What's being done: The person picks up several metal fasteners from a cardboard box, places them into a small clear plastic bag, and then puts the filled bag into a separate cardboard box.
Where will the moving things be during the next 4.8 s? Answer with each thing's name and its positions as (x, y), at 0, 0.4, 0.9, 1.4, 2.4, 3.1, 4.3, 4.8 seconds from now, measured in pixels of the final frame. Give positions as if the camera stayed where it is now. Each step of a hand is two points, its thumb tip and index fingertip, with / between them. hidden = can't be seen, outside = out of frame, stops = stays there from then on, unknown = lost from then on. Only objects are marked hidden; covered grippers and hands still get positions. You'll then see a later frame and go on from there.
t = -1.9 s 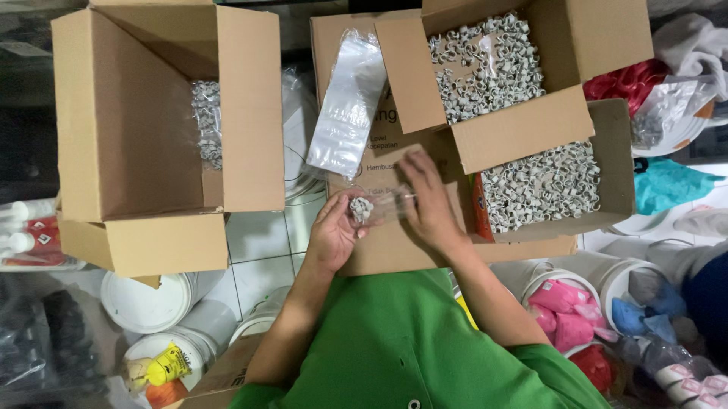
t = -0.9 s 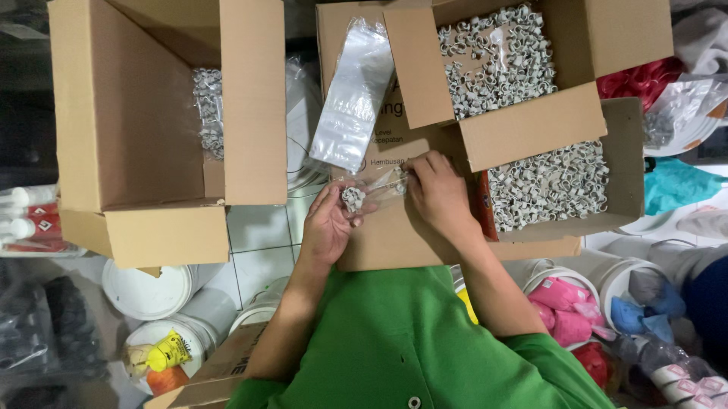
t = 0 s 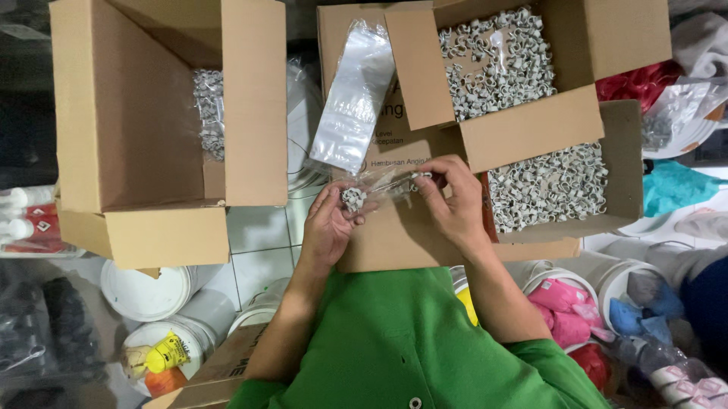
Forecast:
clear plastic bag of gray clips: (359, 195) (364, 198) (361, 189) (358, 188) (381, 201) (368, 197) (369, 198) (376, 199)
small gray clip: (422, 176) (408, 184) hidden hidden hidden hidden hidden hidden
small gray clip: hidden hidden hidden (427, 177) (432, 200) (444, 178) (441, 174) (423, 173)
left hand: (331, 191)/(348, 186) (336, 191)/(353, 187) (345, 196)/(345, 179) (354, 193)/(346, 181) (358, 192)/(367, 184) (346, 191)/(355, 183) (342, 188)/(354, 185) (349, 190)/(361, 187)
right hand: (419, 177)/(421, 168) (409, 187)/(410, 175) (422, 171)/(425, 163) (430, 178)/(424, 173) (407, 197)/(407, 195) (462, 168)/(445, 156) (473, 163)/(444, 153) (471, 173)/(443, 151)

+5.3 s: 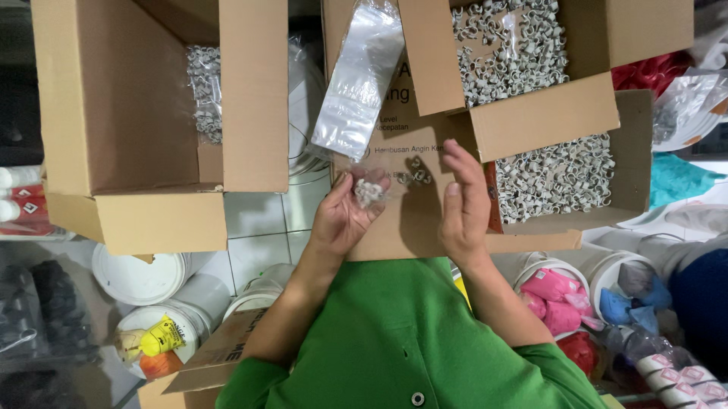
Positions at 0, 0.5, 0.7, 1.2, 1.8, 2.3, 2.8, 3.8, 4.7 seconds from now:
clear plastic bag of gray clips: (370, 190) (371, 182) (367, 182) (367, 183) (368, 185) (376, 193) (369, 191) (373, 190) (396, 180)
small gray clip: hidden hidden (415, 173) (430, 171) (426, 175) (415, 177) hidden hidden hidden
left hand: (346, 174)/(360, 172) (365, 190)/(366, 162) (358, 187)/(357, 162) (358, 187)/(357, 165) (351, 181)/(358, 165) (353, 182)/(369, 171) (344, 178)/(362, 168) (358, 183)/(367, 164) (379, 177)/(386, 175)
right hand: (448, 182)/(447, 157) (421, 186)/(414, 169) (423, 177)/(422, 165) (436, 172)/(430, 161) (429, 180)/(429, 167) (420, 184)/(423, 174) (434, 172)/(432, 158) (428, 179)/(428, 162) (414, 184)/(417, 161)

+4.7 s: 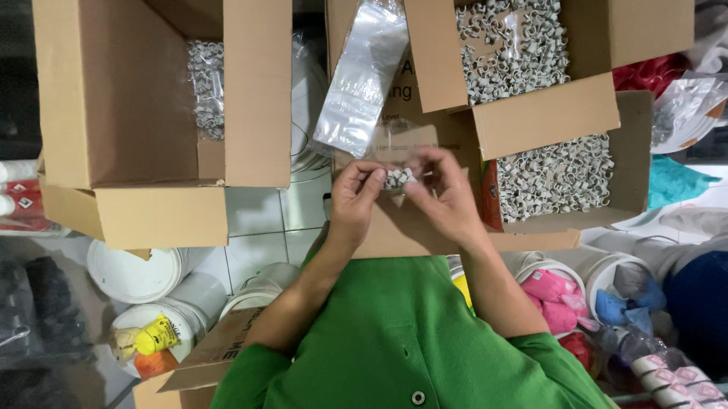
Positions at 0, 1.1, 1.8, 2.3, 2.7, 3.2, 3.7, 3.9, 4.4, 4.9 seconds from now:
clear plastic bag of gray clips: (396, 177) (392, 188) (393, 179) (392, 191) (394, 187) (386, 189) (355, 212) (343, 221) (259, 238) (205, 212)
left hand: (378, 175)/(385, 173) (374, 182)/(353, 150) (378, 188)/(376, 167) (378, 187)/(378, 180) (370, 191)/(373, 178) (376, 203)/(375, 183) (345, 224)/(346, 204) (330, 232)/(333, 213) (246, 252)/(246, 229) (91, 232)/(90, 183)
right hand: (414, 181)/(417, 158) (412, 179)/(409, 173) (409, 183)/(406, 162) (410, 188)/(408, 181) (399, 195)/(401, 177) (392, 200)/(393, 184) (364, 225)/(368, 204) (350, 229)/(354, 212) (268, 250)/(273, 219) (210, 215)/(224, 198)

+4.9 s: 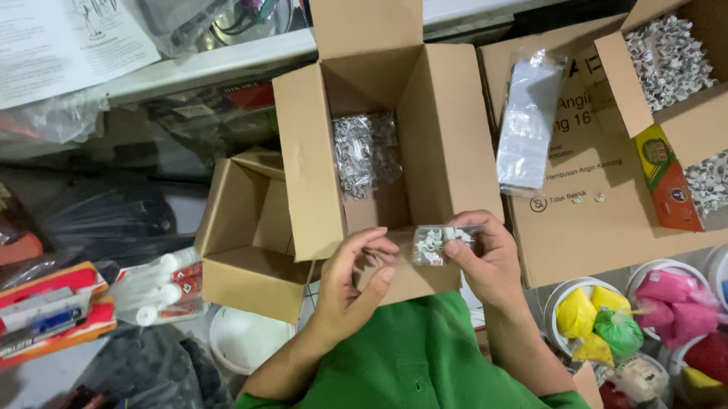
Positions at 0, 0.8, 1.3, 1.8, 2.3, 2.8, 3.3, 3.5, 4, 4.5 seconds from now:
clear plastic bag of gray clips: (441, 243) (416, 173) (391, 134) (384, 110) (369, 125) hidden hidden hidden hidden hidden
left hand: (389, 271)/(382, 230) (348, 195)/(350, 164) (351, 195)/(356, 167) (344, 194)/(351, 167) (339, 192)/(345, 166) (344, 192)/(346, 165) (377, 236)/(381, 218) (410, 276)/(418, 263) (531, 316)/(546, 304) (524, 261)/(489, 217)
right hand: (450, 244)/(456, 227) (418, 174)/(422, 161) (390, 137)/(394, 123) (380, 127)/(382, 123) (361, 126)/(367, 120) (370, 117)/(368, 114) (394, 234)/(390, 208) (446, 255)/(447, 240) (549, 269)/(551, 256) (562, 247)/(571, 225)

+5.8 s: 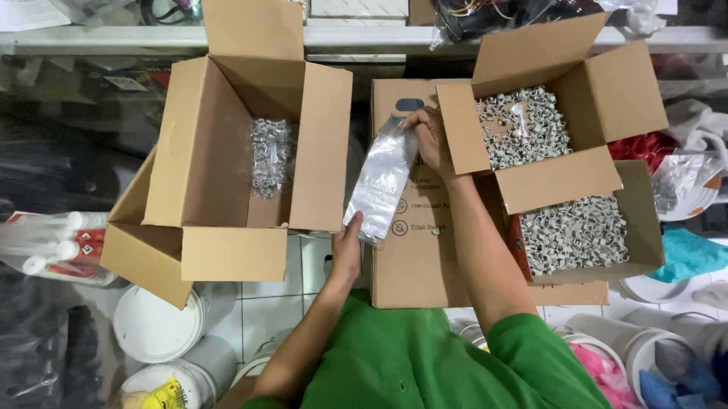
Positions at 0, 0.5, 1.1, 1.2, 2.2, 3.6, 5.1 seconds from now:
stack of clear plastic bags: (382, 180) (381, 183) (381, 179) (382, 180) (395, 153) (405, 145) (405, 145)
empty clear plastic bag: hidden hidden (387, 164) (388, 164) (414, 212) (401, 262) (375, 260)
left hand: (358, 215)/(361, 208) (358, 216)/(358, 208) (358, 217)/(357, 210) (359, 217)/(354, 208) (371, 188)/(368, 185) (393, 254)/(390, 252) (368, 235)/(387, 232)
right hand: (420, 126)/(409, 128) (396, 141)/(403, 126) (405, 123)/(404, 121) (406, 125)/(406, 123) (439, 196)/(440, 189) (411, 258)/(411, 255) (434, 180)/(451, 155)

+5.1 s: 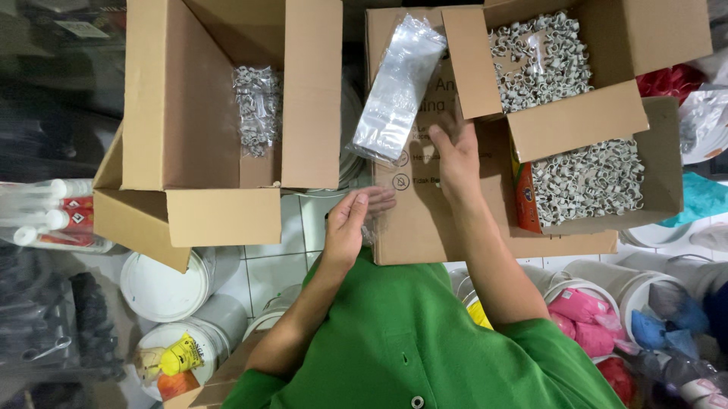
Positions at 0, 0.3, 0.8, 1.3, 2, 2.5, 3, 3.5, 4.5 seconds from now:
empty clear plastic bag: (370, 220) (378, 220) (391, 226) (396, 227) (402, 209) (403, 200) (407, 217) (412, 193) (405, 223)
left hand: (361, 195)/(382, 190) (372, 199)/(390, 198) (381, 210)/(384, 211) (388, 211)/(391, 217) (375, 206)/(378, 208) (378, 209)/(384, 215) (382, 222)/(385, 224) (399, 241)/(371, 192) (397, 225)/(397, 193)
right hand: (434, 131)/(454, 100) (415, 198)/(415, 167) (408, 209)/(409, 195) (413, 214)/(413, 206) (426, 212)/(422, 211) (444, 195)/(422, 197) (431, 214)/(418, 207) (431, 205)/(427, 182) (411, 232)/(401, 222)

